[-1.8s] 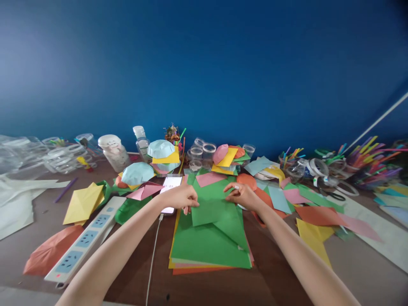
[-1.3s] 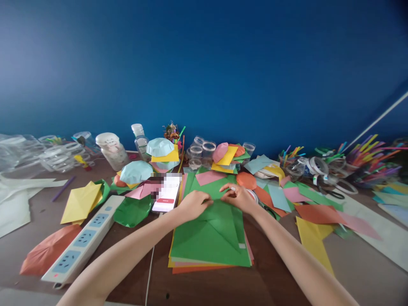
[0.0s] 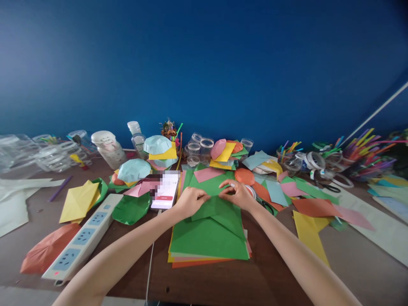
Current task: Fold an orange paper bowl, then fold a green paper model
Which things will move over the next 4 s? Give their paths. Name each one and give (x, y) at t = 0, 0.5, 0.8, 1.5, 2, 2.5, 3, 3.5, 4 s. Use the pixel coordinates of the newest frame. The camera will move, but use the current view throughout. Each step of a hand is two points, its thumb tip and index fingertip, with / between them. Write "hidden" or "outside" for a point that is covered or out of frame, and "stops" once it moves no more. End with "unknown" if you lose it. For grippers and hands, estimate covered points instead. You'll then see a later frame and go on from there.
folded green paper sheet: (218, 212) (221, 205) (223, 203) (218, 216) (216, 219) (218, 215) (219, 209) (222, 207) (221, 205)
left hand: (209, 195)/(206, 202) (207, 190)/(195, 200) (205, 189)/(192, 198) (212, 196)/(206, 203) (213, 199)/(205, 203) (210, 197)/(201, 204) (206, 191)/(196, 200) (204, 188)/(197, 195) (205, 191)/(198, 198)
right hand: (221, 195)/(221, 188) (227, 188)/(226, 183) (231, 185)/(231, 181) (219, 197)/(217, 189) (216, 200)/(215, 191) (220, 195)/(220, 188) (226, 191)/(226, 184) (228, 190)/(228, 183) (230, 187)/(230, 182)

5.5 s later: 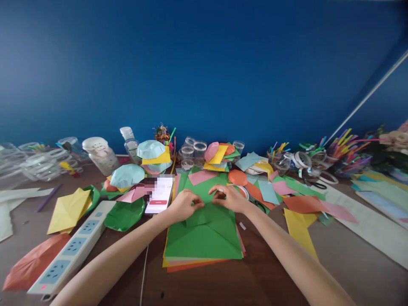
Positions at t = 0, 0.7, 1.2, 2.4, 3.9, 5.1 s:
folded green paper sheet: (213, 218) (212, 218) (207, 208) (214, 217) (203, 243) (198, 237)
left hand: (204, 204)/(202, 207) (203, 204)/(204, 205) (200, 196)/(192, 204) (190, 178)/(202, 196) (208, 207)/(203, 214) (206, 200)/(205, 206)
right hand: (212, 202)/(209, 195) (211, 201)/(212, 196) (210, 205)/(208, 191) (211, 197)/(208, 186) (210, 203)/(205, 193) (208, 198)/(209, 190)

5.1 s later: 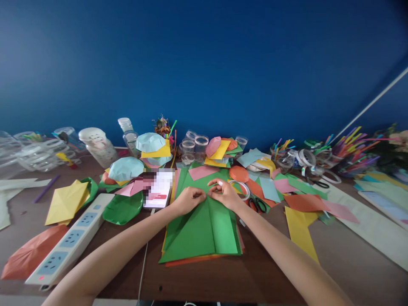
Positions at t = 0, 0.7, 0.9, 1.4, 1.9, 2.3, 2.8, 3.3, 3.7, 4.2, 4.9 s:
folded green paper sheet: (198, 233) (196, 232) (196, 231) (195, 227) (195, 226) (195, 224) (194, 222) (195, 219) (195, 219) stops
green paper strip: (222, 226) (221, 225) (221, 224) (221, 219) (221, 219) (220, 216) (219, 215) (219, 209) (219, 208) (218, 208) (216, 202)
left hand: (206, 196)/(205, 202) (206, 195)/(206, 197) (206, 194)/(205, 195) (207, 192)/(204, 197) (207, 192)/(205, 197) (206, 192)/(203, 199) (205, 192)/(203, 196) (204, 189)/(199, 195) (205, 192)/(192, 196) (203, 191)/(194, 195) (201, 187)/(194, 193)
right hand: (209, 194)/(209, 186) (207, 194)/(209, 186) (208, 192)/(210, 185) (209, 188)/(212, 183) (210, 188)/(213, 183) (210, 188)/(215, 183) (211, 188)/(215, 183) (212, 186)/(217, 181) stops

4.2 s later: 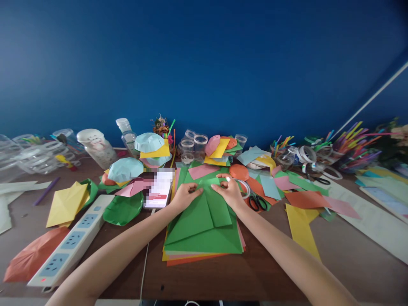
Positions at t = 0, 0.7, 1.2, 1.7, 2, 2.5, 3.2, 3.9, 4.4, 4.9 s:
folded green paper sheet: (194, 218) (194, 215) (195, 212) (194, 212) (194, 212) (195, 211) (195, 209) (195, 208) (197, 206) (195, 204)
green paper strip: (218, 207) (217, 201) (216, 194) (215, 193) (215, 193) (214, 192) (214, 190) (213, 187) stops
left hand: (203, 190)/(194, 195) (201, 186)/(194, 192) (205, 190)/(201, 192) (204, 189)/(198, 194) (204, 189)/(197, 194) (203, 188)/(195, 193) (203, 189)/(198, 191) (202, 187)/(198, 190) (204, 191)/(201, 188) (204, 190)/(201, 187)

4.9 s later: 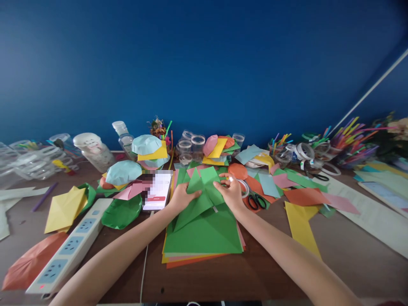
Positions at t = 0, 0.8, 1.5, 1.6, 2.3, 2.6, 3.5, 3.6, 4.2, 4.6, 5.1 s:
left hand: (202, 191)/(199, 188) (205, 202)/(207, 187) (207, 205)/(206, 188) stops
right hand: (215, 182)/(220, 177) (214, 187)/(215, 182) (215, 185)/(214, 181) (215, 185)/(214, 182) (216, 186)/(215, 183) (216, 186)/(216, 183) (215, 191)/(217, 187) (215, 191)/(217, 187) (216, 192)/(217, 188) (218, 192)/(218, 188) (219, 192)/(218, 187)

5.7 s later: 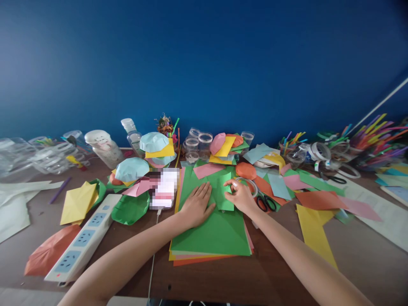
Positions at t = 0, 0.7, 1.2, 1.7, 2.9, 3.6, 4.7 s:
folded green paper sheet: hidden hidden (202, 201) (203, 200) (215, 209) stops
green paper strip: (224, 191) (227, 190) (239, 176) (245, 171) (248, 174) stops
right hand: (228, 193)/(225, 187) (230, 191)/(227, 186) (241, 177)/(243, 172) (245, 176)/(245, 172) (227, 191)/(223, 183) (227, 191)/(222, 183) (222, 201)/(218, 197)

